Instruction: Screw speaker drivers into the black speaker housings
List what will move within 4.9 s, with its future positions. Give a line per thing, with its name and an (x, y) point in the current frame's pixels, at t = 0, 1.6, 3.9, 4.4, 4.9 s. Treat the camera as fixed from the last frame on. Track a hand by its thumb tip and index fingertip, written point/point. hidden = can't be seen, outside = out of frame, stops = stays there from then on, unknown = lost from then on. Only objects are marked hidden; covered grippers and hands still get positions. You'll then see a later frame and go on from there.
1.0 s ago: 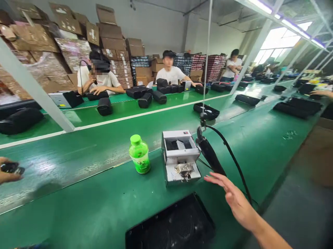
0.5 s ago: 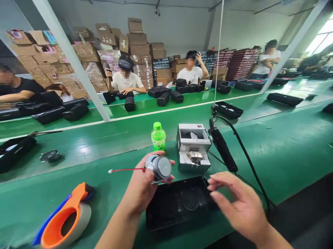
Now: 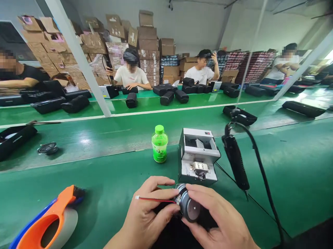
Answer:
round metal speaker driver with red wire: (188, 203) (187, 210) hidden hidden (189, 217)
round metal speaker driver with red wire: (48, 149) (48, 149) (119, 214) (127, 220) (118, 228)
left hand: (178, 207)/(181, 192) (155, 181)/(161, 190) outside/(86, 236) outside/(120, 209) (116, 234)/(120, 210)
right hand: (193, 210)/(190, 197) (191, 211)/(186, 207) unknown

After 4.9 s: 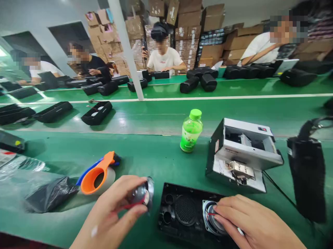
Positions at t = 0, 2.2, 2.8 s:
round metal speaker driver with red wire: (141, 194) (190, 207) hidden
black electric screwdriver: (308, 176) (299, 165) outside
left hand: (141, 200)/(146, 183) (183, 212)/(199, 194) (210, 223)/(215, 208)
right hand: (223, 218)/(215, 214) (284, 170)/(311, 151) outside/(332, 169)

